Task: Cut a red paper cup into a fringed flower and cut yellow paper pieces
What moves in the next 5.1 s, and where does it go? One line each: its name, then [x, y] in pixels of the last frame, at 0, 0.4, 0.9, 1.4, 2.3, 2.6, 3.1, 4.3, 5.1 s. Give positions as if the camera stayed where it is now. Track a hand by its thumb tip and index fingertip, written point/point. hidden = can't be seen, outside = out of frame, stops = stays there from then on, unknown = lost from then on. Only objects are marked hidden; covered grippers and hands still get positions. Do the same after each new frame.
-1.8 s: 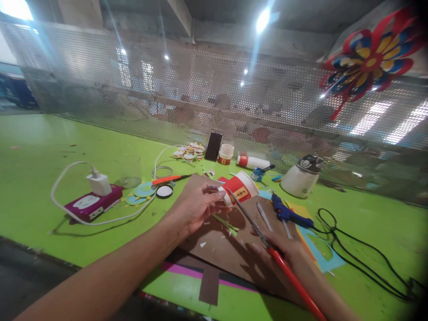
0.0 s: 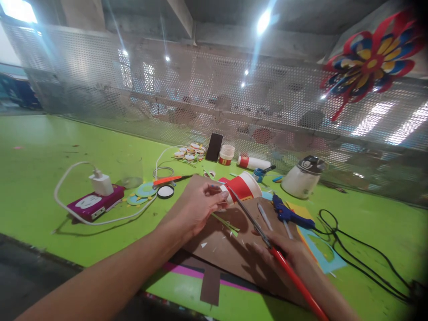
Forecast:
red and white paper cup with base: [238, 189] [238, 189] [237, 189] [237, 189] [238, 190] [237, 190] [238, 189] [235, 186] [229, 187]
left hand: [230, 192]/[222, 191] [232, 193]/[224, 190] [232, 194]/[226, 190] [229, 194]/[224, 189] [231, 195]/[226, 186] [232, 196]/[227, 186] [233, 194]/[227, 188] [235, 192]/[231, 188] [232, 191]/[230, 184]
right hand: [256, 244]/[249, 238] [256, 244]/[253, 246] [256, 244]/[252, 246] [256, 244]/[250, 239] [256, 246]/[252, 245] [256, 245]/[251, 245] [256, 244]/[251, 240] stops

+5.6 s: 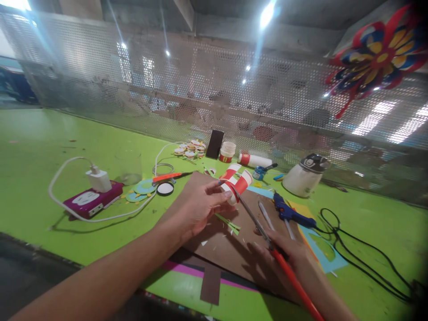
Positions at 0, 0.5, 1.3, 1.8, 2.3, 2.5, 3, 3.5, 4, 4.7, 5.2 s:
large red and yellow handled scissors: [270, 245] [270, 246] [270, 246] [270, 245] [271, 245] [271, 247] [274, 228] [275, 238] [271, 240] stops
red and white paper cup with base: [232, 187] [232, 187] [233, 187] [232, 186] [231, 186] [231, 187] [215, 180] [202, 176] [206, 176] [211, 180] [214, 183]
red and white paper cup rim section: hidden hidden hidden hidden hidden hidden [229, 192] [229, 192] [227, 188] [226, 190] [215, 207]
left hand: [235, 193]/[234, 184] [232, 190]/[230, 181] [235, 194]/[233, 184] [236, 194]/[236, 186] [241, 197]/[236, 187] [242, 198]/[237, 188] [222, 178]/[219, 176] [210, 170]/[203, 171] [211, 172]/[207, 174] [219, 178]/[215, 171] [225, 185]/[224, 174]
right hand: [260, 243]/[253, 237] [259, 244]/[253, 237] [258, 243]/[251, 233] [258, 244]/[252, 236] [259, 244]/[252, 237] [258, 244]/[253, 237] [267, 231]/[268, 225] [278, 247]/[280, 236] [228, 187]/[230, 181] [233, 191]/[232, 185] [225, 202]/[221, 201]

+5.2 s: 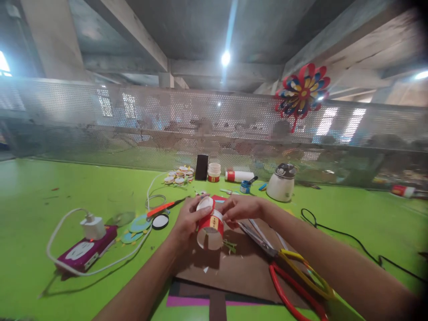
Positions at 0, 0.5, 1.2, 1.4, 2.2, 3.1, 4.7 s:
red and white paper cup with base: [205, 208] [203, 206] [215, 211] [217, 214] [220, 216] [225, 221] [221, 217]
red and white paper cup rim section: [211, 230] [224, 162] [214, 162] [215, 162] [215, 160] [214, 167] hidden
left hand: [214, 208]/[212, 197] [204, 198]/[204, 200] [219, 206]/[217, 205] [220, 208]/[217, 207] [224, 212]/[223, 209] [228, 219]/[223, 213] [227, 213]/[226, 211]
right hand: [218, 223]/[215, 223] [222, 164]/[222, 162] [214, 163]/[215, 161] [214, 164]/[215, 161] [216, 156]/[217, 154] [214, 166]/[214, 163] unknown

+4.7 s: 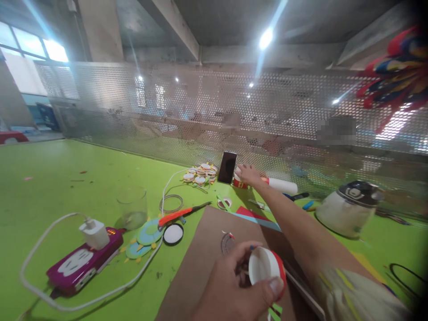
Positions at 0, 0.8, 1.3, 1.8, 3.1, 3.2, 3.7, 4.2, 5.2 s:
large red and yellow handled scissors: [304, 294] [304, 294] outside outside [317, 307] [318, 302] [309, 309] [313, 315] outside
red and white paper cup with base: [267, 272] [253, 260] [242, 246] [238, 240] [259, 240] [255, 242] [255, 236] [260, 242] [256, 234]
left hand: [287, 281]/[270, 254] [276, 267]/[261, 251] [242, 231]/[247, 240] [239, 232]/[237, 230] [247, 226]/[258, 232] [244, 223]/[256, 229] [248, 228]/[250, 216] [268, 247]/[253, 216] [267, 248]/[251, 219]

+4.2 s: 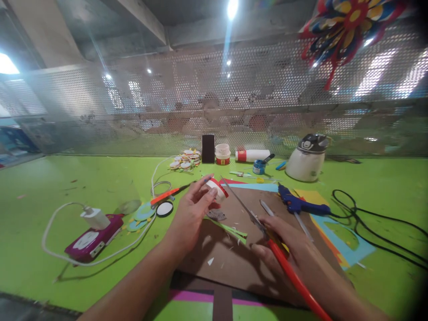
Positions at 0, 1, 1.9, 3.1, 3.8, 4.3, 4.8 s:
large red and yellow handled scissors: [260, 227] [263, 230] [264, 231] [260, 235] [262, 235] stops
left hand: [217, 188]/[214, 174] [218, 190]/[212, 177] [220, 190]/[219, 183] [214, 188]/[215, 179] [215, 188]/[218, 180] stops

